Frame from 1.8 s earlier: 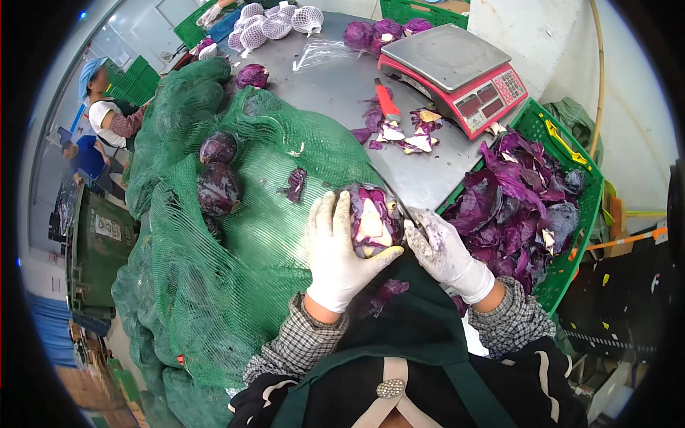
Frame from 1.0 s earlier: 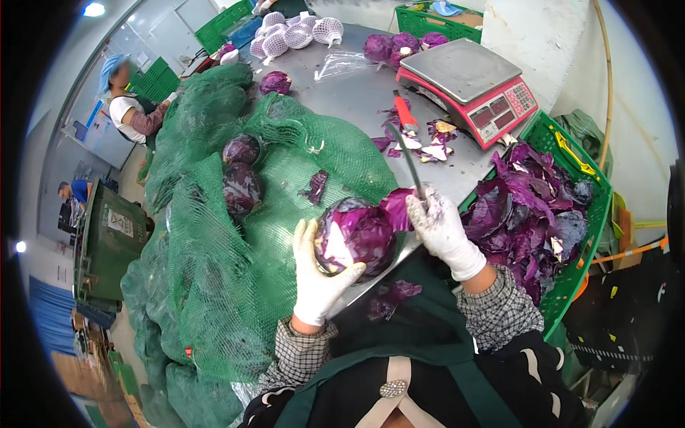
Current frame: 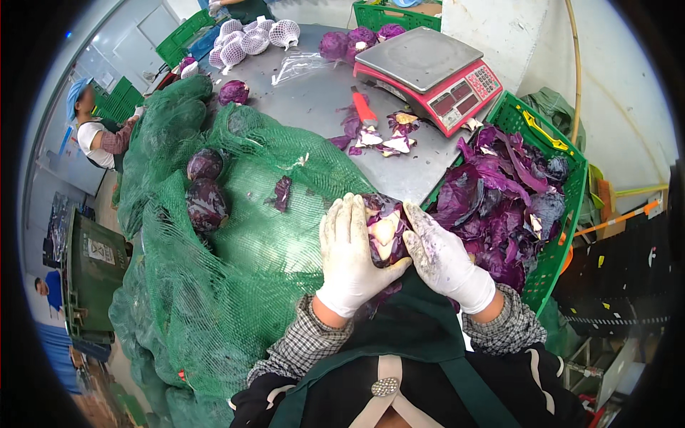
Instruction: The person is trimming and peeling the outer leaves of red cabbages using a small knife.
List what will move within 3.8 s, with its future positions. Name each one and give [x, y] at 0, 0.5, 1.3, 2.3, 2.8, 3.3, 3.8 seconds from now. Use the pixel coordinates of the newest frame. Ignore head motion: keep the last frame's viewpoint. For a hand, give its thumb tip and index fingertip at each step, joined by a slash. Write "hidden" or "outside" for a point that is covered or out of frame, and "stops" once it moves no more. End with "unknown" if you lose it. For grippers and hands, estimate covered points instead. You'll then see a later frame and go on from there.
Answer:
red cabbage: [379, 229] [386, 221] [341, 243] [347, 238] [298, 242] [355, 226] [351, 215]
small curved knife: [385, 184] [390, 191] [369, 171] [359, 192] [364, 195] [370, 199] [365, 193]
left hand: [397, 258]/[359, 199] [411, 243]/[375, 188] [355, 267]/[306, 220] [358, 269]/[328, 212] [287, 248]/[265, 225] [368, 260]/[333, 188] [368, 239]/[320, 180]
right hand: [408, 239]/[410, 206] [412, 215]/[411, 203] [383, 200]/[385, 196] [373, 222]/[383, 227] [497, 201]/[499, 194] [365, 234]/[364, 201] [370, 234]/[375, 221]

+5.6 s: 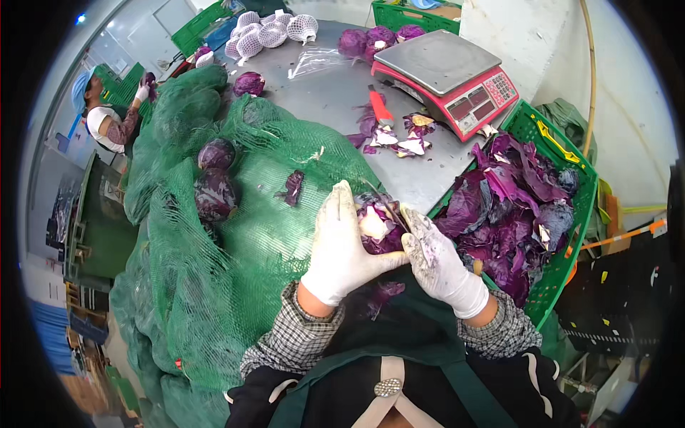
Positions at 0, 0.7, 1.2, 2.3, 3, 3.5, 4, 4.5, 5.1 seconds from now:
red cabbage: [377, 225] [384, 224] [388, 215] [359, 241] [340, 237] [364, 240] [379, 231] [376, 243] [366, 226]
small curved knife: [390, 208] [391, 186] hidden hidden hidden [394, 188] [405, 213] [397, 210] [388, 206]
grey-purple cabbage leaf: hidden hidden hidden hidden hidden [358, 208] [379, 205] [401, 195] [497, 179]
left hand: [399, 254]/[342, 184] [402, 248]/[351, 176] [405, 235]/[358, 169] [359, 270]/[323, 211] [332, 259]/[299, 207] [359, 270]/[331, 199] [393, 263]/[353, 197] [385, 276]/[341, 214] [383, 257]/[340, 194]
right hand: [403, 240]/[408, 206] [407, 211]/[400, 203] [401, 189]/[400, 182] [459, 198]/[475, 157] [399, 219]/[399, 207] [382, 224]/[384, 198] [412, 235]/[413, 206] [418, 177]/[424, 179] [404, 229]/[405, 199]

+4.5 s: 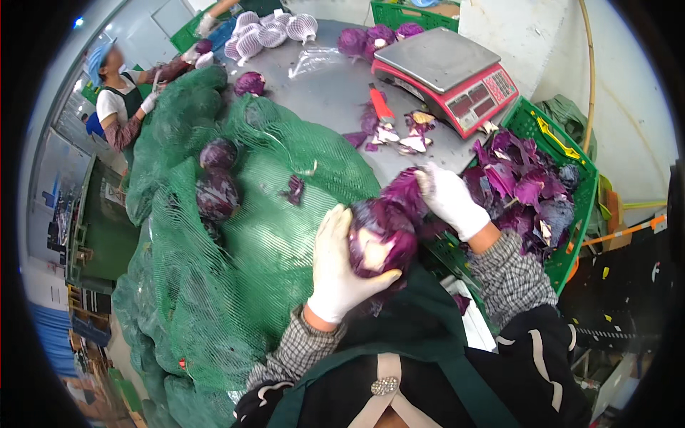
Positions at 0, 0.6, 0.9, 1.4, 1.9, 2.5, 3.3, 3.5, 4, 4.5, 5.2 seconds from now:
red cabbage: [380, 240] [370, 223] [379, 219] [383, 211] [375, 235] [357, 226] [352, 229] [354, 229] [355, 223] [359, 220] [337, 232]
small curved knife: [401, 207] [392, 203] [388, 206] [373, 173] [403, 145] [400, 193] [350, 206] [354, 212] [384, 183] [363, 196] [443, 174]
grey-purple cabbage leaf: [405, 193] [499, 176] stops
purple cabbage leaf: hidden hidden hidden hidden [399, 176] [358, 178] stops
left hand: [389, 272]/[345, 211] [387, 254]/[344, 191] [400, 244]/[362, 189] [400, 233]/[361, 182] [386, 272]/[352, 227] [372, 256]/[316, 203] [376, 254]/[327, 202] [378, 254]/[328, 203] [373, 254]/[322, 204] [375, 254]/[326, 197] [346, 264]/[293, 222]
right hand: [421, 174]/[427, 176] [408, 225]/[408, 196] [406, 230]/[410, 197] [387, 181]/[400, 188] [417, 157]/[415, 154] [399, 230]/[404, 188] [368, 235]/[369, 220] [370, 231]/[371, 218] [380, 224]/[381, 193] [392, 215]/[392, 206] [432, 199]/[442, 178]

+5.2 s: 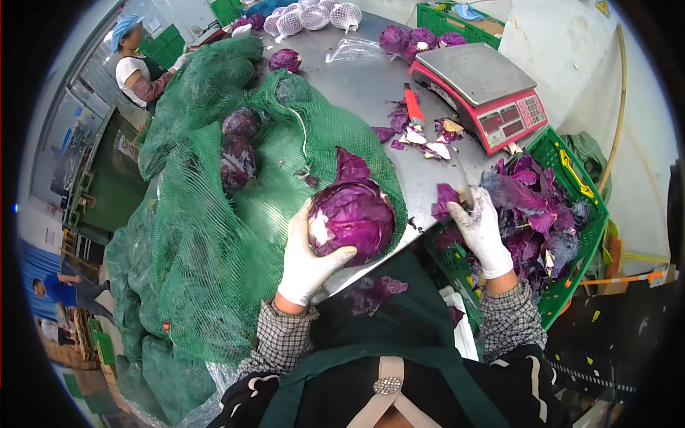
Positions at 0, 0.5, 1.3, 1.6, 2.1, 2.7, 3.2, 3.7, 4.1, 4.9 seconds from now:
red cabbage: [352, 221] [372, 213] [345, 256] [358, 248] [366, 242] [340, 235] [380, 237] [380, 238] [383, 221] [395, 207]
small curved knife: [464, 184] [396, 187] [529, 161] [570, 154] [407, 207] [512, 182] [415, 212] [404, 210] [421, 198] [424, 173]
small purple leaf piece: [445, 201] [419, 193] stops
left hand: [355, 255]/[309, 203] [387, 238]/[347, 187] [349, 295]/[321, 251] [359, 281]/[344, 232] [389, 275]/[356, 219] [330, 239]/[308, 212] [397, 267]/[345, 197] [387, 264]/[345, 203] [399, 253]/[348, 186] [412, 232]/[380, 170]
right hand: [449, 207]/[462, 189] [388, 220]/[385, 200] [420, 172]/[415, 150] [566, 181]/[579, 159] [392, 241]/[394, 215] [493, 212]/[512, 178] [409, 240]/[409, 212] [410, 239]/[404, 214] [410, 228]/[412, 201] [417, 184]/[412, 183]

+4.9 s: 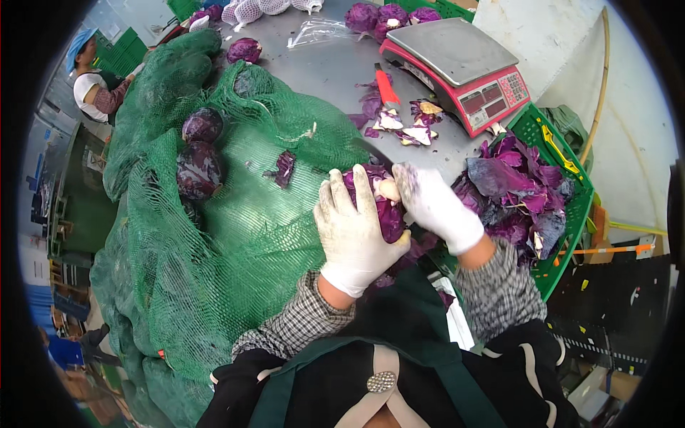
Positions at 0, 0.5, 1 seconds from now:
red cabbage: [375, 204] [324, 238] [310, 235]
small curved knife: [404, 164] [405, 149] hidden
large purple cabbage leaf: hidden [393, 194] [517, 175]
left hand: [396, 230]/[356, 168] [332, 281]/[275, 223] [280, 234]/[286, 216]
right hand: [396, 176]/[391, 174] [422, 176]/[421, 172] [571, 176]/[568, 173]

